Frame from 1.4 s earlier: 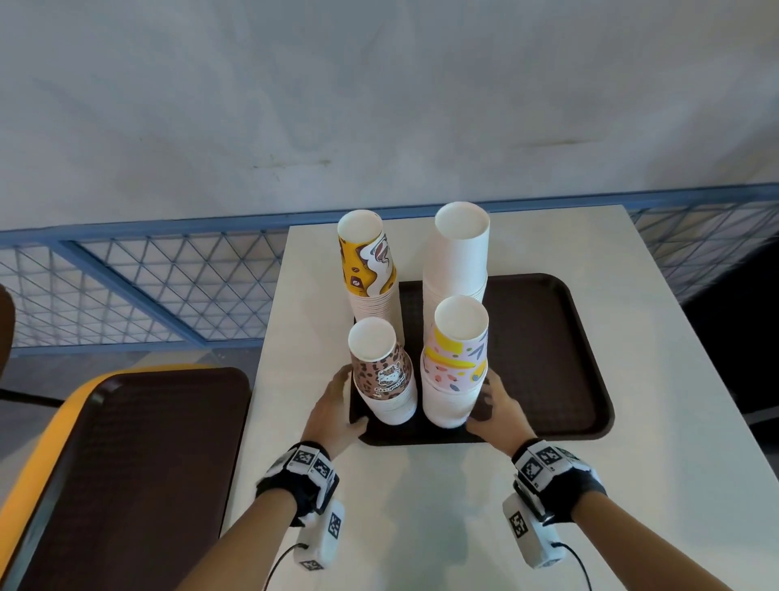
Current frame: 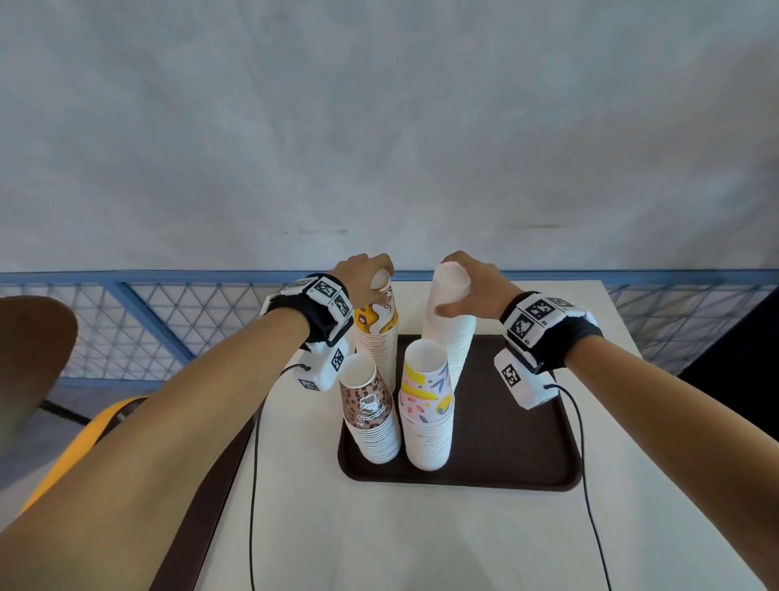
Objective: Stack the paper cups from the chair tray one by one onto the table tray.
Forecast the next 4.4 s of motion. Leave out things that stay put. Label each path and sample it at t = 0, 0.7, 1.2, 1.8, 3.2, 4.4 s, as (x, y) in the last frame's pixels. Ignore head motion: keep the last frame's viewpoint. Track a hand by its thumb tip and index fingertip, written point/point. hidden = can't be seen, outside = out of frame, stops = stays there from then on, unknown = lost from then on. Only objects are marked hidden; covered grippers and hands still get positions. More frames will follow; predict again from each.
yellow cartoon-print paper cup stack: (377, 331) (411, 322) (455, 341) (490, 369) (475, 365) (489, 401)
tall plain white paper cup stack: (448, 324) (502, 343) (543, 350) (557, 362) (541, 356) (576, 379)
left hand: (389, 302)/(387, 275) (424, 289)/(422, 269) (478, 294)/(474, 277) (526, 325)/(520, 306) (523, 388)/(469, 348) (507, 464)/(462, 431)
right hand: (434, 310)/(442, 268) (495, 309)/(500, 267) (540, 313)/(545, 271) (558, 327)/(558, 282) (532, 401)/(557, 367) (525, 456)/(547, 430)

